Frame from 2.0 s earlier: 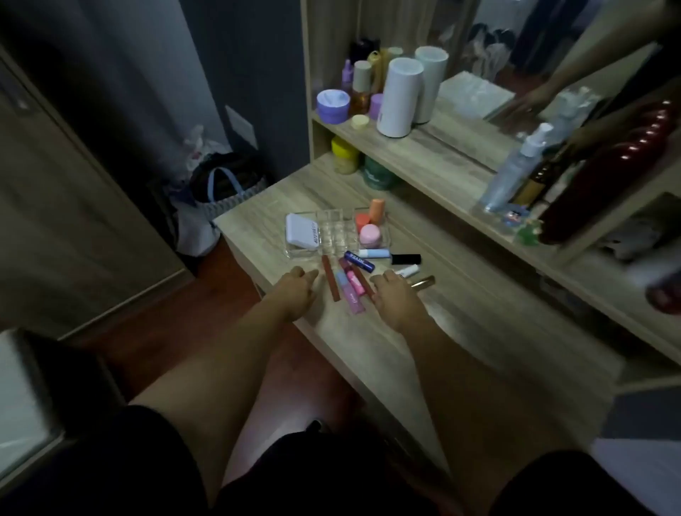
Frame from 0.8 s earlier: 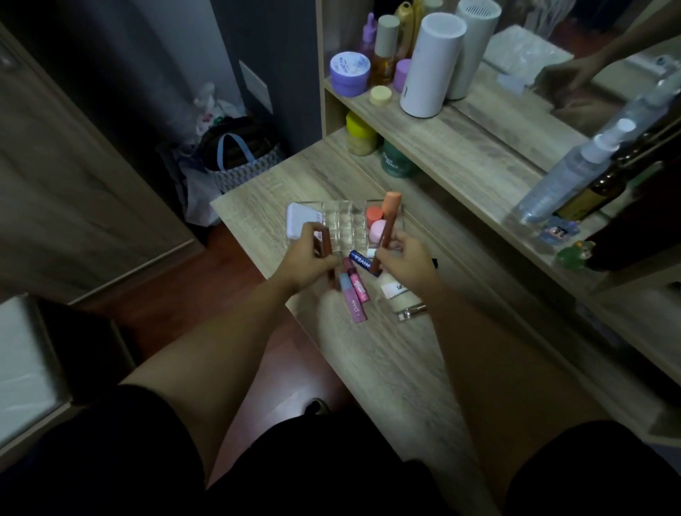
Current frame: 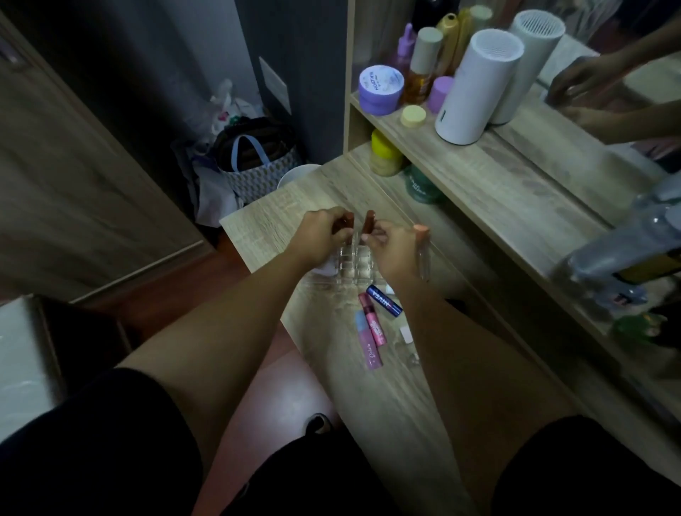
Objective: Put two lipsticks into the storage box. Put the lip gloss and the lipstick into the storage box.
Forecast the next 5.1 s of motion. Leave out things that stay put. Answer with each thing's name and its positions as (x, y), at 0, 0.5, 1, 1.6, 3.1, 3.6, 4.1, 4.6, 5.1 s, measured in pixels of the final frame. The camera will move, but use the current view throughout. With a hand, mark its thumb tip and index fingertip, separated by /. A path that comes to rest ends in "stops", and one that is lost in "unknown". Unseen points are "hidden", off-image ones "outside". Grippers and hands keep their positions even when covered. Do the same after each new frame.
pink lip gloss with blue cap: (367, 340) (367, 340) (367, 340) (367, 340) (339, 245) (340, 243) (348, 248) stops
gold lipstick with silver top: (445, 387) (445, 387) (445, 387) (445, 387) (396, 232) (386, 231) (380, 232) (381, 226) (381, 226)
left hand: (348, 230)/(348, 220) (347, 235)/(349, 223) (346, 237)/(345, 218) (349, 307)/(344, 304) (349, 252)/(334, 242) (348, 251)/(335, 242) (354, 257)/(339, 244) (350, 254)/(337, 248) (374, 315)/(371, 308)
right hand: (368, 237)/(369, 227) (363, 242)/(366, 234) (366, 247)/(372, 233) (420, 312)/(411, 304) (394, 238)/(404, 221) (385, 238)/(392, 222) (380, 239)/(387, 221) (398, 252)/(404, 231) (422, 318)/(411, 302)

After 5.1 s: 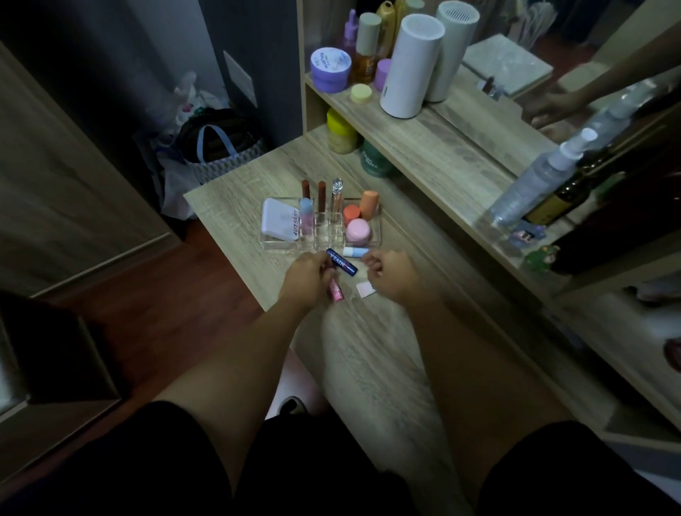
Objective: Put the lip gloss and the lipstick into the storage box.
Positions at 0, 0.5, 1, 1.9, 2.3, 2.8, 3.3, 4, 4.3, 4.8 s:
bright pink lip tint: (334, 287) (322, 275) (308, 192) (314, 220) (318, 223) (319, 209) stops
white cosmetic tube: (367, 288) (368, 288) (350, 193) (340, 207) (338, 218) (337, 211) stops
dark blue lip balm: (342, 262) (342, 262) (342, 262) (342, 262) (342, 262) (342, 262) (345, 265) (306, 255) (299, 238) (303, 226)
light blue lip balm: (356, 252) (356, 252) (356, 252) (356, 252) (356, 252) (356, 252) (357, 255) (342, 244) (327, 238) (321, 228)
left hand: (331, 272)/(329, 267) (328, 289)/(319, 266) (318, 188)/(316, 177) (321, 209)/(317, 201) (322, 211)/(319, 202) (323, 208)/(318, 195) (331, 267)/(336, 256) (300, 270)/(296, 257) (293, 248)/(292, 238) (302, 229)/(300, 223)
right hand: (374, 273)/(365, 261) (369, 291)/(364, 275) (354, 203)/(360, 192) (346, 209)/(351, 201) (344, 219)/(345, 208) (353, 223)/(353, 212) (372, 255)/(368, 243) (349, 251)/(349, 240) (336, 244)/(334, 234) (324, 229)/(323, 218)

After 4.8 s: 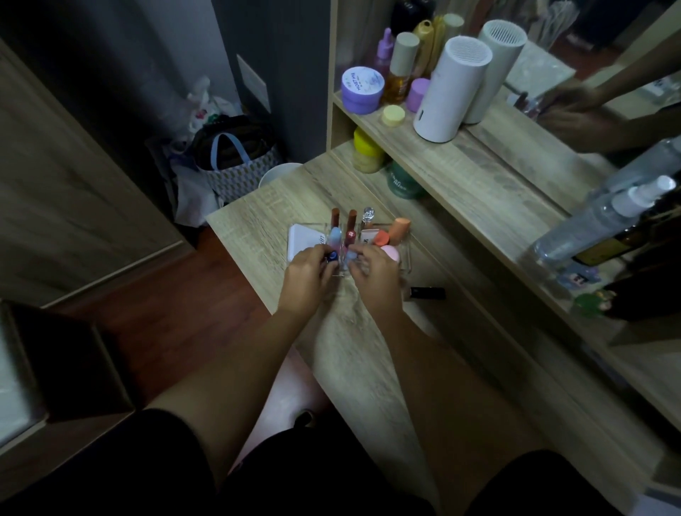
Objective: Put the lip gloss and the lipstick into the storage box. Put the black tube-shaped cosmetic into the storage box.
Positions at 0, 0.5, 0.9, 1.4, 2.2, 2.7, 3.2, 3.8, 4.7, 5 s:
black cosmetic tube: (427, 293) (427, 293) (424, 293) (409, 283) (382, 259) (374, 260) (366, 258) stops
left hand: (332, 260)/(329, 254) (331, 276)/(324, 273) (365, 329)/(368, 301) stops
right hand: (354, 260)/(353, 248) (354, 273)/(363, 255) (417, 301)/(424, 281) (405, 289)/(407, 278) (382, 263)/(382, 250) (379, 268)/(382, 249) (370, 263)/(368, 251) (374, 268)/(375, 254) (374, 257)/(367, 227) (366, 254)/(360, 234)

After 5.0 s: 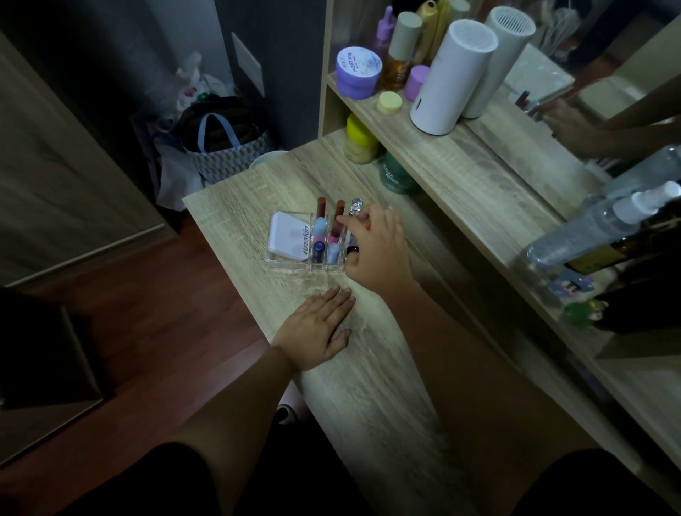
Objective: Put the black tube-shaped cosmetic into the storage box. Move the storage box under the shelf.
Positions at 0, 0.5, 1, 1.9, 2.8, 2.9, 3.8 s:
slim brown lipstick: (321, 209) (321, 209) (321, 209) (340, 228) (508, 352) (514, 356) (519, 348)
slim brown lipstick: (339, 212) (339, 212) (339, 212) (357, 233) (519, 368) (525, 373) (532, 366)
pink lip gloss with blue cap: (320, 229) (320, 229) (320, 229) (335, 248) (488, 364) (494, 368) (501, 360)
gold lipstick with silver top: (356, 207) (356, 207) (356, 207) (375, 235) (540, 385) (544, 389) (549, 382)
bright pink lip tint: (336, 232) (335, 232) (335, 232) (349, 253) (495, 379) (502, 381) (508, 376)
white cosmetic tube: (354, 233) (354, 233) (354, 233) (369, 256) (516, 399) (521, 401) (527, 394)
dark blue lip balm: (318, 251) (318, 251) (318, 251) (329, 270) (464, 377) (470, 380) (479, 376)
light blue lip balm: (333, 253) (333, 253) (333, 253) (344, 274) (476, 393) (482, 396) (489, 389)
black cosmetic tube: (352, 251) (352, 251) (352, 251) (363, 277) (500, 418) (504, 419) (504, 405)
clear cosmetics storage box: (332, 244) (332, 244) (333, 243) (346, 264) (483, 385) (490, 388) (496, 384)
left hand: (348, 330)/(350, 296) (343, 320)/(342, 298) (281, 257)/(260, 239) (291, 265)/(296, 237) (436, 352)/(451, 324) (442, 352)/(458, 326) (423, 364)/(418, 340)
right hand: (350, 247)/(346, 226) (363, 258)/(359, 215) (359, 284)/(396, 242) (367, 300)/(410, 255) (488, 434)/(508, 430) (495, 433)/(518, 430) (483, 458)/(534, 459)

